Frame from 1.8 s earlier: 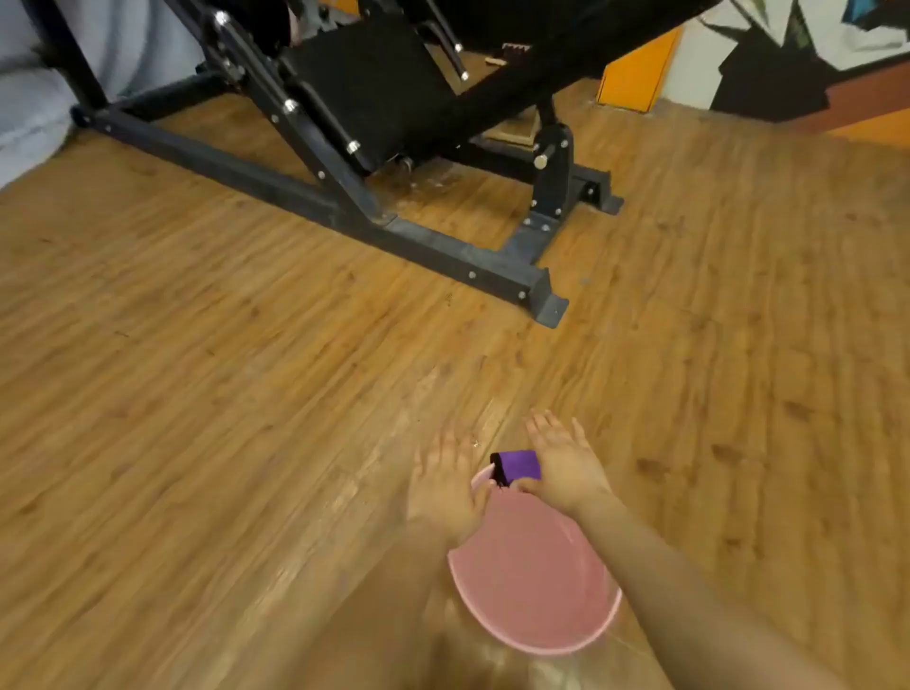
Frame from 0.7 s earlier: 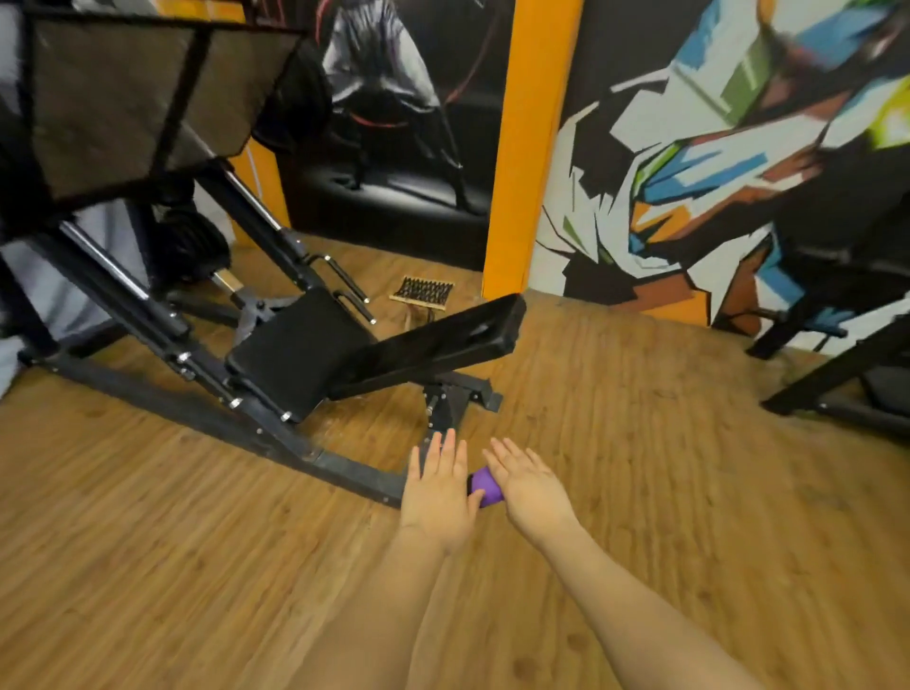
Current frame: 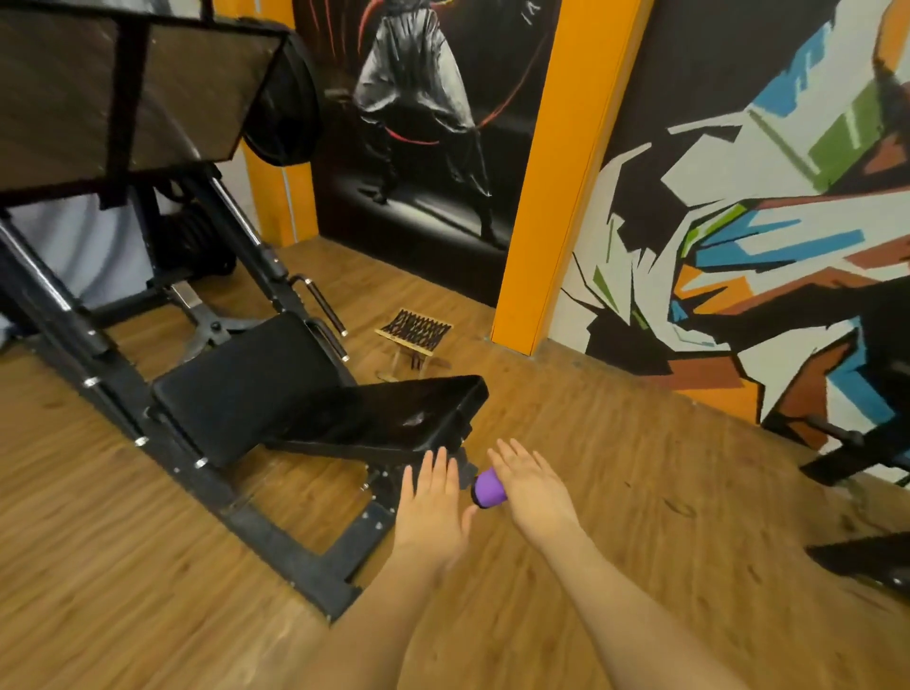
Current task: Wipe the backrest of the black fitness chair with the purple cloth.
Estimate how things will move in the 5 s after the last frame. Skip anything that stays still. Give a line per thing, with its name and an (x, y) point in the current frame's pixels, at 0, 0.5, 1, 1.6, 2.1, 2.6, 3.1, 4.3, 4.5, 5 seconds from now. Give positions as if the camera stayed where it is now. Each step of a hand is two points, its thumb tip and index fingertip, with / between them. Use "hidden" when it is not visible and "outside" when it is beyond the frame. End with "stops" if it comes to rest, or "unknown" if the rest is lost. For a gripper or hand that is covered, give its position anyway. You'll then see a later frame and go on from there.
purple cloth with black trim: (491, 488) (457, 353) (439, 357) (442, 381) (452, 386) (459, 379) (455, 392) (472, 386) (470, 390) (462, 375)
left hand: (475, 494)/(452, 448) (441, 358)/(414, 342) (452, 376)/(423, 388) (460, 383)/(455, 405) (466, 374)/(476, 391) (463, 379)/(476, 386) (454, 378)/(485, 387) (458, 382)/(496, 390) (454, 379)/(494, 386) (449, 378)/(481, 383)
right hand: (513, 484)/(490, 431) (470, 345)/(443, 326) (439, 344)/(411, 345) (434, 376)/(425, 390) (451, 382)/(452, 391) (460, 378)/(464, 381) (443, 388)/(460, 395) (464, 377)/(480, 384) (451, 385)/(473, 391) (458, 378)/(471, 373)

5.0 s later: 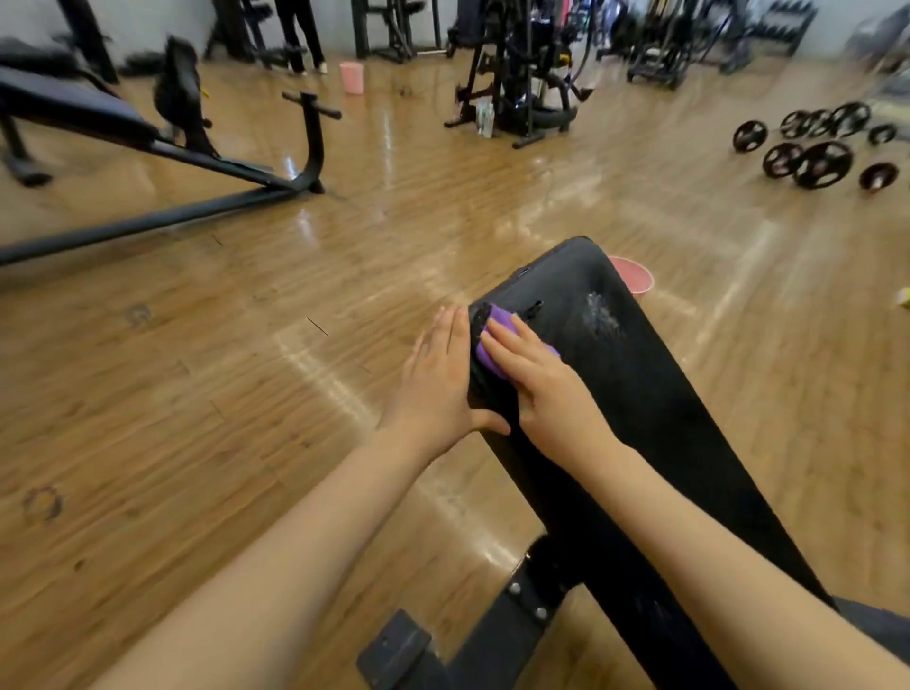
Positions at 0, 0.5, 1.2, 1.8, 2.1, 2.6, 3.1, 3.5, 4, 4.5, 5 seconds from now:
purple cloth with black trim: (500, 339) (493, 341) (591, 264) (537, 310) (521, 323) (512, 378) (520, 382) (602, 306) (634, 316) (540, 393) (538, 439)
left hand: (512, 425)/(462, 295) (518, 418)/(462, 300) (541, 381)/(460, 309) (540, 381)/(461, 309) (545, 429)/(466, 312) (532, 416)/(460, 313) (557, 464)/(479, 351) (560, 465)/(478, 354) (563, 465)/(476, 354) (574, 494)/(495, 395) (567, 504)/(500, 426)
right hand: (499, 379)/(480, 319) (512, 363)/(484, 323) (606, 284)/(591, 248) (550, 332)/(530, 300) (538, 341)/(510, 312) (529, 401)/(501, 376) (552, 412)/(511, 386) (634, 325)/(599, 294) (653, 334)/(634, 309) (559, 411)/(528, 379) (554, 463)/(526, 430)

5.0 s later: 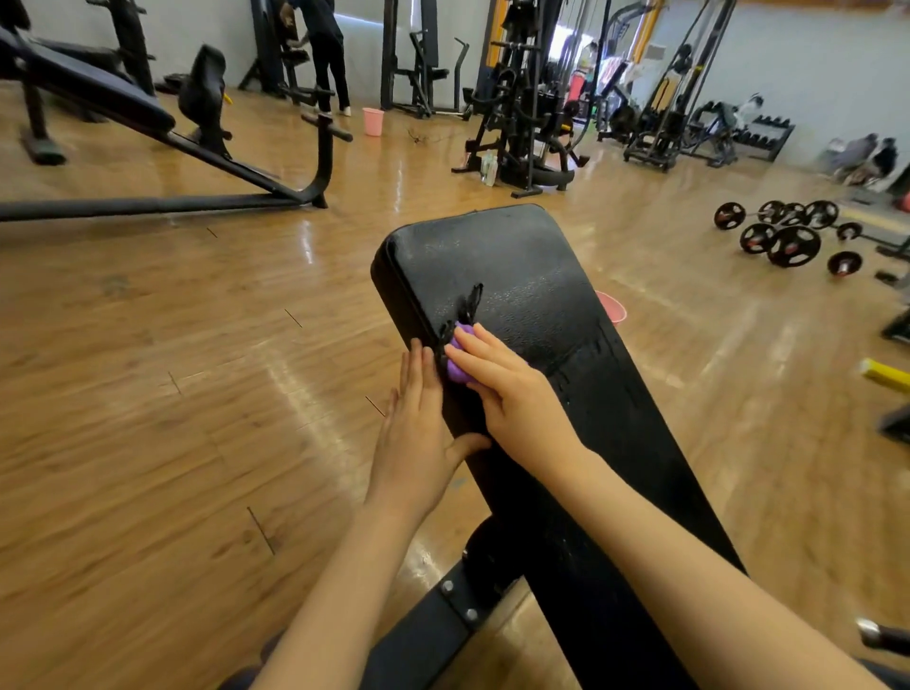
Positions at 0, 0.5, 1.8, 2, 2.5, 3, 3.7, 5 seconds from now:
purple cloth with black trim: (461, 353) (565, 302) (504, 400) (510, 419) (589, 360) (622, 386) (531, 446) (638, 411)
left hand: (486, 430)/(426, 340) (510, 452)/(424, 340) (504, 485)/(436, 353) (510, 480)/(439, 356) (534, 492)/(443, 367) (532, 492)/(449, 370) (520, 516)/(449, 393) (536, 515)/(463, 397)
right hand: (474, 379)/(450, 344) (580, 321)/(561, 290) (508, 429)/(478, 388) (495, 448)/(482, 406) (605, 381)/(583, 351) (633, 411)/(620, 376) (528, 477)/(509, 430) (651, 436)/(633, 393)

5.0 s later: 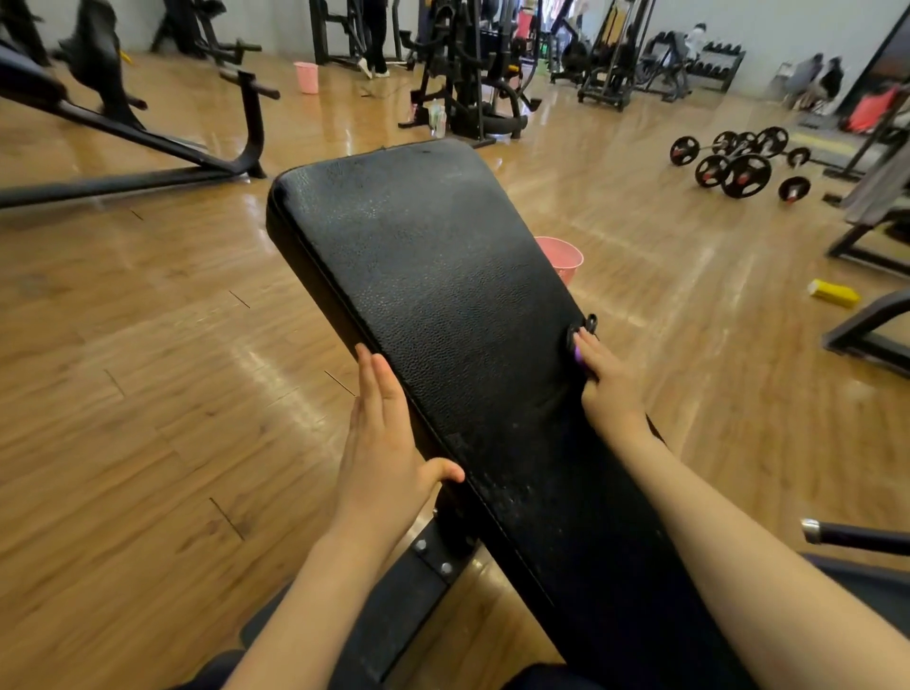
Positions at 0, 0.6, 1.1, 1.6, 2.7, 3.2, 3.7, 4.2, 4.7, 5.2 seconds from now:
purple cloth with black trim: (580, 350) (496, 379) (472, 398) (512, 414) (561, 310) (599, 386) (529, 495) (573, 391) (612, 377) (522, 487)
left hand: (472, 466)/(374, 352) (470, 467)/(375, 354) (462, 464)/(375, 351) (470, 471)/(384, 350) (491, 491)/(387, 368) (489, 495)/(392, 374) (481, 512)/(397, 382) (522, 522)/(416, 394) (522, 516)/(415, 399) (506, 529)/(423, 396)
right hand: (595, 373)/(574, 332) (496, 403)/(470, 358) (466, 424)/(441, 379) (521, 435)/(490, 399) (576, 325)/(559, 294) (619, 415)/(597, 371) (517, 523)/(492, 471) (579, 420)/(563, 381) (610, 390)/(610, 360) (518, 512)/(488, 467)

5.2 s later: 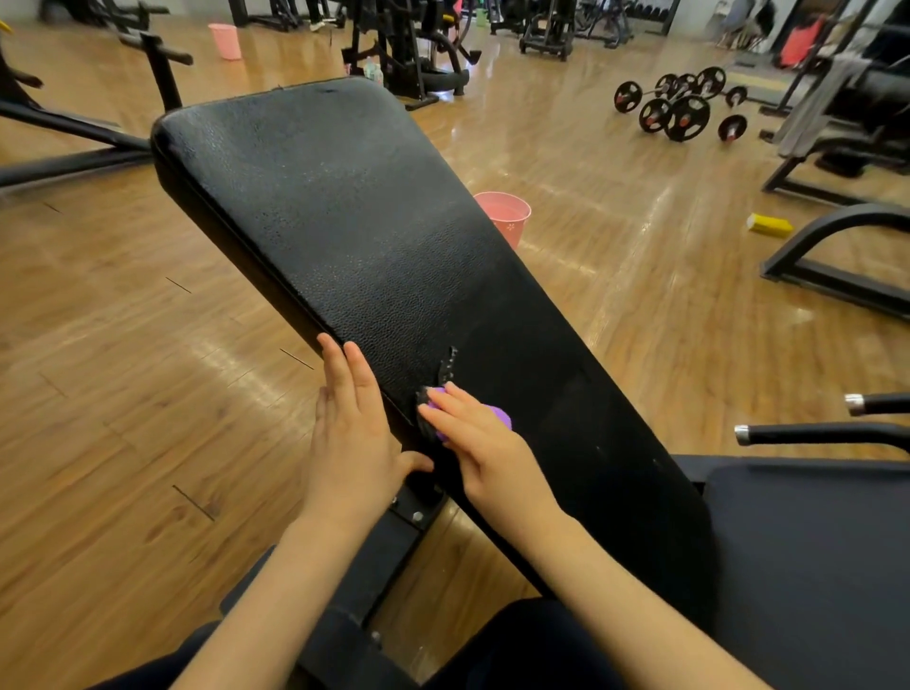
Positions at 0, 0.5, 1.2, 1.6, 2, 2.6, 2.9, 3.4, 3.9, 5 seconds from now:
purple cloth with black trim: (456, 414) (486, 429) (547, 349) (496, 466) (508, 484) (591, 367) (599, 377) (552, 498) (573, 555) (572, 539)
left hand: (445, 455)/(344, 335) (460, 454)/(341, 334) (462, 447)/(346, 338) (453, 458)/(345, 344) (502, 481)/(418, 373) (488, 513)/(419, 393) (490, 514)/(417, 396) (492, 497)/(421, 376) (494, 512)/(449, 417) (534, 527)/(480, 430)
right hand: (454, 437)/(423, 400) (486, 444)/(463, 410) (542, 358)/(545, 328) (483, 487)/(477, 439) (503, 505)/(480, 464) (595, 362)/(589, 337) (603, 384)/(597, 357) (549, 518)/(542, 476) (558, 574)/(546, 526) (569, 556)/(563, 505)

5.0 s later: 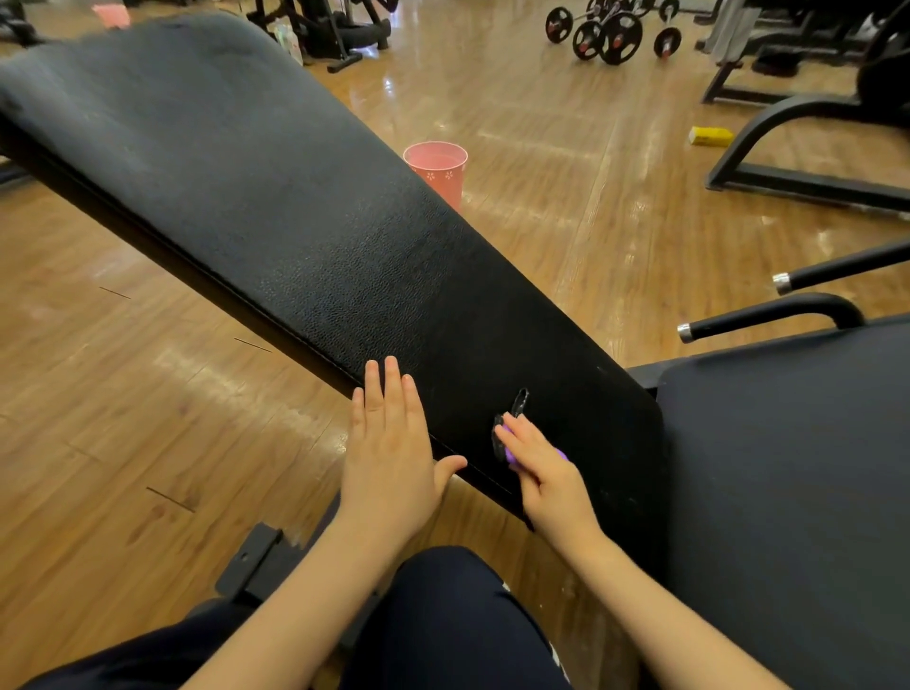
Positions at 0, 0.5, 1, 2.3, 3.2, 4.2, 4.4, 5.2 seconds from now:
purple cloth with black trim: (515, 445) (542, 324) (577, 346) (576, 410) (590, 468) (614, 411) (610, 374) (623, 536)
left hand: (467, 436)/(399, 354) (458, 467)/(396, 381) (458, 460)/(408, 369) (452, 462)/(410, 370) (450, 463)/(410, 369) (487, 426)/(448, 368) stops
right hand: (515, 462)/(501, 416) (543, 318)/(535, 292) (579, 347)/(576, 323) (577, 416)/(574, 385) (587, 479)/(587, 444) (615, 411)/(614, 385) (609, 377)/(612, 354) (616, 533)/(616, 499)

